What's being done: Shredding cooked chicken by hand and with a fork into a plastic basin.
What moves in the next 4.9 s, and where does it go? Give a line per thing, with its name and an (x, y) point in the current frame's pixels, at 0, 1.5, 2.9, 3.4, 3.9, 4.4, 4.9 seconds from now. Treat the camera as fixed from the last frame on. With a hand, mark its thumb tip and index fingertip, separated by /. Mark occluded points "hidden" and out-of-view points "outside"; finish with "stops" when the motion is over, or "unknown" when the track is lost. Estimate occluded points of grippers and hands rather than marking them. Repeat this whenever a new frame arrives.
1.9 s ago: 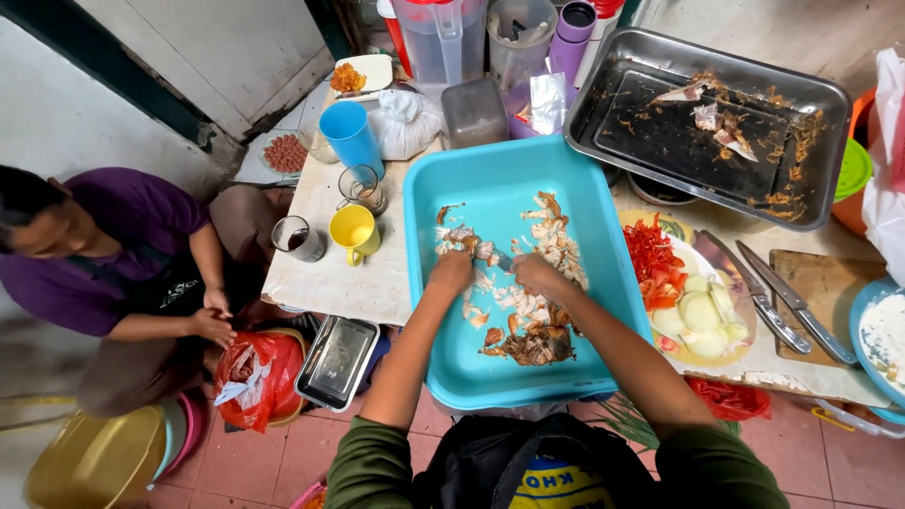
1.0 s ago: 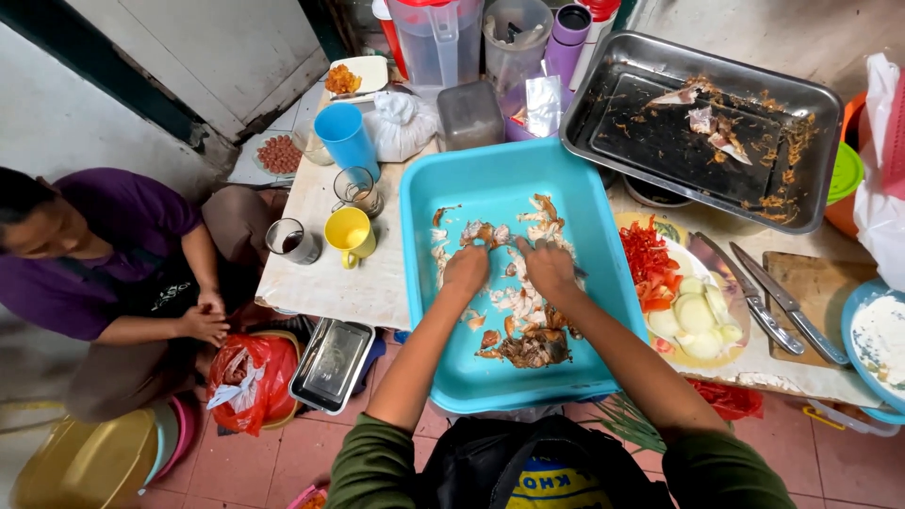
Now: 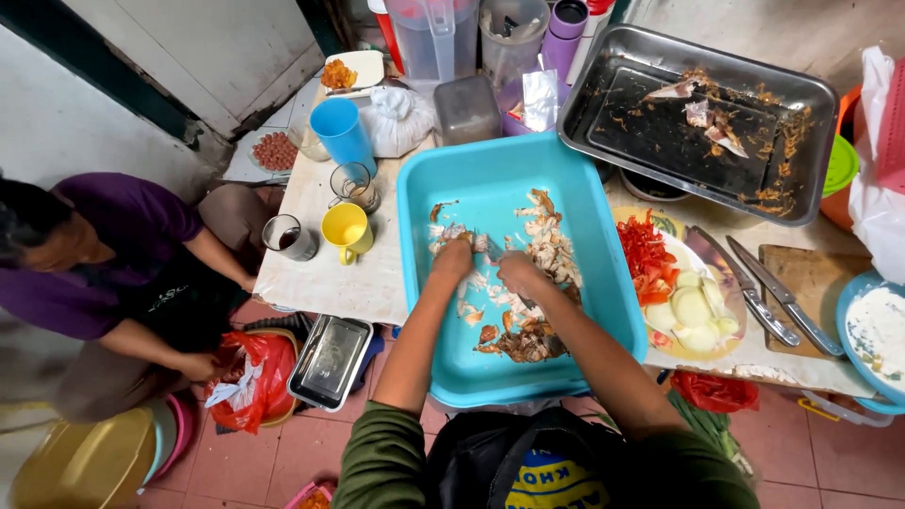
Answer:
right hand: (508, 251)/(499, 263) (518, 255)/(506, 251) (515, 273)/(511, 269) (503, 272)/(500, 270) (511, 247)/(507, 247) (500, 268)/(503, 266) (498, 262)/(501, 260)

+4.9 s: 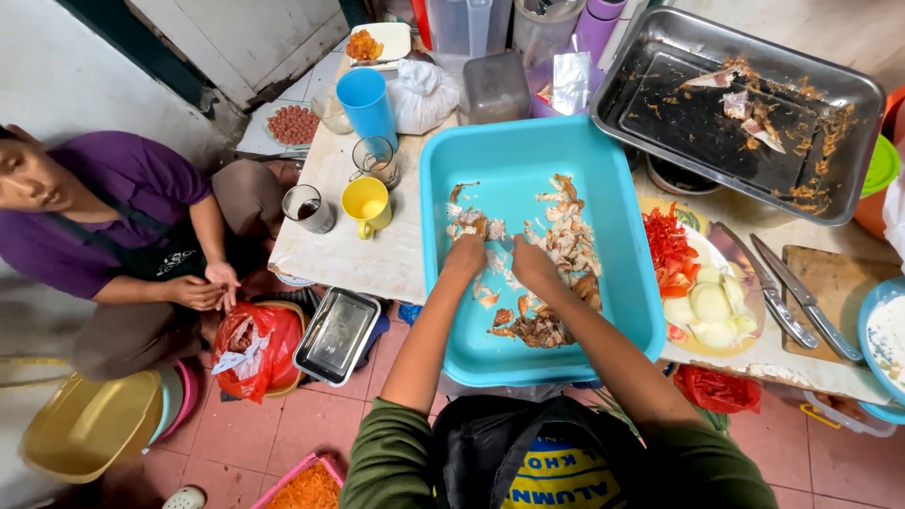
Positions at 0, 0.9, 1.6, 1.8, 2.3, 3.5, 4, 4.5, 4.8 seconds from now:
cooked chicken piece on the bone: (477, 223) (476, 203) (496, 227) (501, 227) (512, 230) (512, 230) (492, 230) (490, 217) (503, 219)
metal fork: (508, 245) (520, 197) (524, 237) (546, 236) (559, 236) hidden (576, 286) stops
metal fork: hidden hidden (475, 220) (479, 223) (491, 228) (578, 345) (568, 335) stops
left hand: (477, 251)/(474, 251) (475, 244)/(473, 243) (469, 237)/(469, 237) (475, 241)/(472, 240) (487, 242)/(486, 240) (592, 351)/(600, 337) (511, 328)/(522, 312) (498, 286)/(505, 274) (494, 267)/(494, 258)
right hand: (515, 251)/(517, 249) (526, 200)/(526, 193) (521, 247)/(502, 226) (539, 238)/(517, 226) (570, 247)/(556, 228) (526, 228)/(530, 232) (507, 232)/(501, 223) (501, 228)/(504, 232) (518, 223)/(512, 217)

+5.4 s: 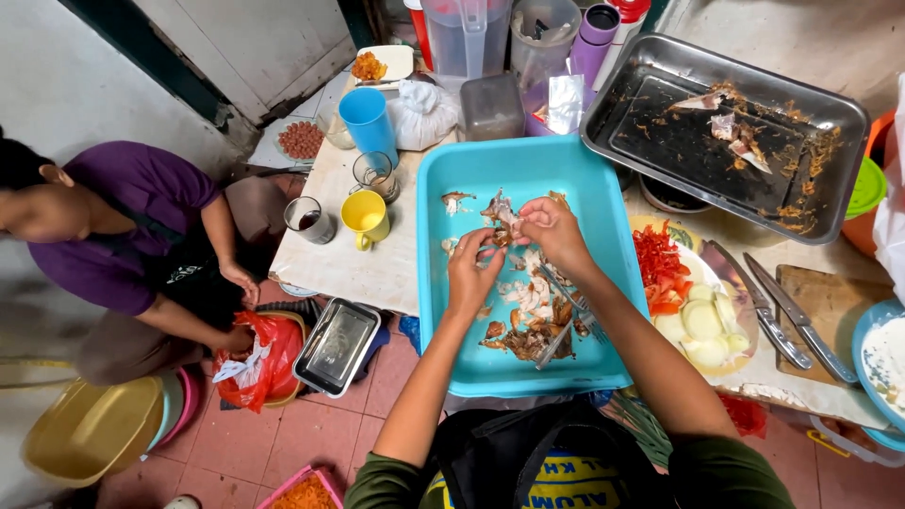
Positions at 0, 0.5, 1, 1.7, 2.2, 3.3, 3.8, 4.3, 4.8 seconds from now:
cooked chicken piece on the bone: (501, 221) (480, 216) (489, 216) (507, 232) (471, 212) (475, 209) (483, 202) (474, 205) (474, 207)
metal fork: (566, 296) (566, 296) (566, 296) (566, 286) (539, 260) (534, 259) (529, 243) (516, 247) (521, 251)
left hand: (503, 251)/(494, 229) (481, 245)/(469, 229) (486, 250)/(472, 231) (486, 250)/(486, 238) (473, 234)/(461, 224) (476, 234)/(462, 222) (488, 235)/(469, 222) (484, 236)/(466, 225) (484, 239)/(469, 230)
right hand: (520, 227)/(521, 212) (540, 214)/(529, 213) (568, 242)/(556, 245) (561, 292)/(574, 294) (573, 285)/(547, 254) (555, 278)/(536, 256) (544, 262)/(533, 249) (522, 254)/(523, 258) (525, 258)/(530, 259)

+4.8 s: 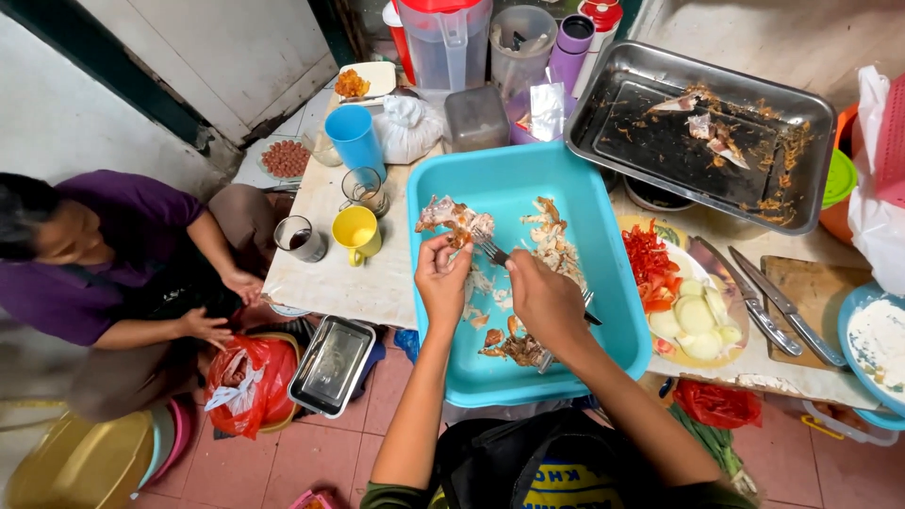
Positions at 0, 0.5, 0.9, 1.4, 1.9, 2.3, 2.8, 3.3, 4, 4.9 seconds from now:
cooked chicken piece on the bone: (455, 219) (449, 224) (451, 228) (455, 240) (456, 232) (460, 233) (463, 221) (446, 217) (443, 213) (427, 202)
metal fork: (505, 260) (496, 265) (495, 261) (504, 265) (502, 260) (522, 265) (548, 249) (516, 250) (513, 248) (480, 263)
left hand: (468, 248)/(452, 240) (466, 250)/(447, 244) (466, 256)/(449, 250) (466, 263)/(450, 256) (467, 257)/(450, 251) (461, 251)/(449, 249) (466, 247)/(453, 240) (455, 238)/(442, 235) (456, 237)/(436, 236) (446, 224)/(426, 225)
right hand: (510, 266)/(514, 266) (501, 270)/(506, 270) (503, 266)/(505, 270) (512, 271)/(517, 275) (505, 265)/(510, 265) (525, 265)/(526, 260) (535, 239)/(531, 244) (506, 241)/(493, 226) (511, 262)/(527, 201) (496, 277)/(476, 277)

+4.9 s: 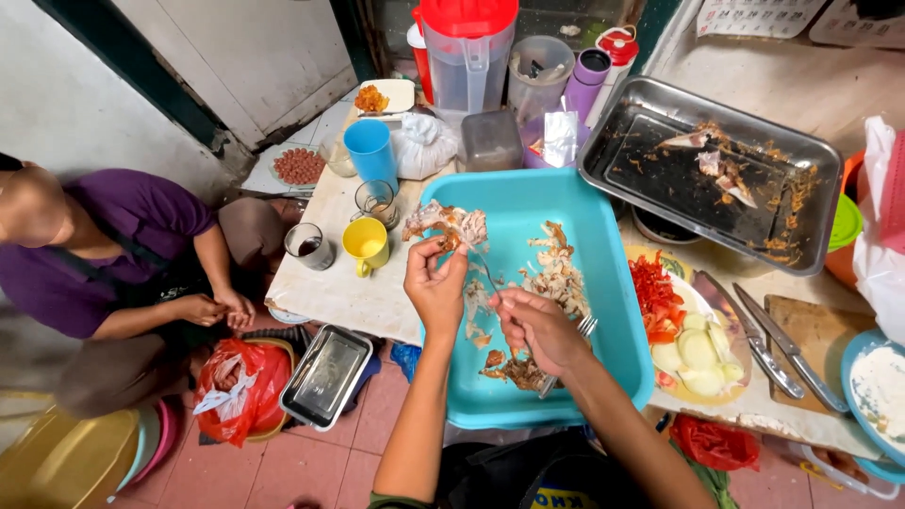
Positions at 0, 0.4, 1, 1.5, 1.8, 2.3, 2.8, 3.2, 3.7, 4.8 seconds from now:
cooked chicken piece on the bone: (447, 223) (450, 227) (465, 224) (460, 223) (459, 235) (459, 234) (465, 241) (471, 237) (476, 240) (483, 236)
metal fork: (495, 287) (502, 286) (518, 276) (520, 279) (518, 281) (515, 285) (528, 276) (535, 282) (533, 272) (534, 275)
left hand: (463, 246)/(444, 246) (462, 251)/(444, 247) (475, 251)/(457, 243) (472, 249)/(454, 244) (475, 258)/(459, 252) (470, 257)/(454, 252) (473, 265)/(457, 261) (480, 261)/(465, 254) (477, 267)/(465, 257) (484, 264)/(474, 247)
right hand: (507, 302)/(488, 301) (518, 303)/(498, 303) (526, 295)/(519, 278) (539, 295)/(517, 278) (532, 298)/(525, 284) (531, 304)/(519, 289) (545, 296)/(535, 285) (547, 298)/(540, 294) (560, 292)/(531, 269) (565, 297)/(536, 273)

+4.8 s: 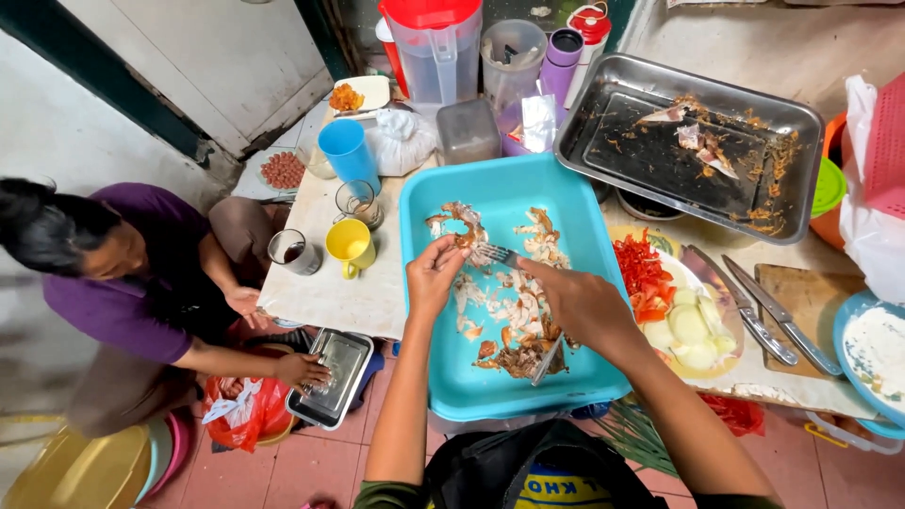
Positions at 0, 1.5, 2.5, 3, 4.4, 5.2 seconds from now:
cooked chicken piece on the bone: (464, 226) (461, 230) (463, 231) (470, 230) (466, 240) (477, 242)
right hand: (547, 279)/(517, 258) (551, 287)/(531, 258) (555, 286)/(536, 254) (538, 288)/(519, 256) (541, 267)/(529, 254) (525, 271)/(512, 263)

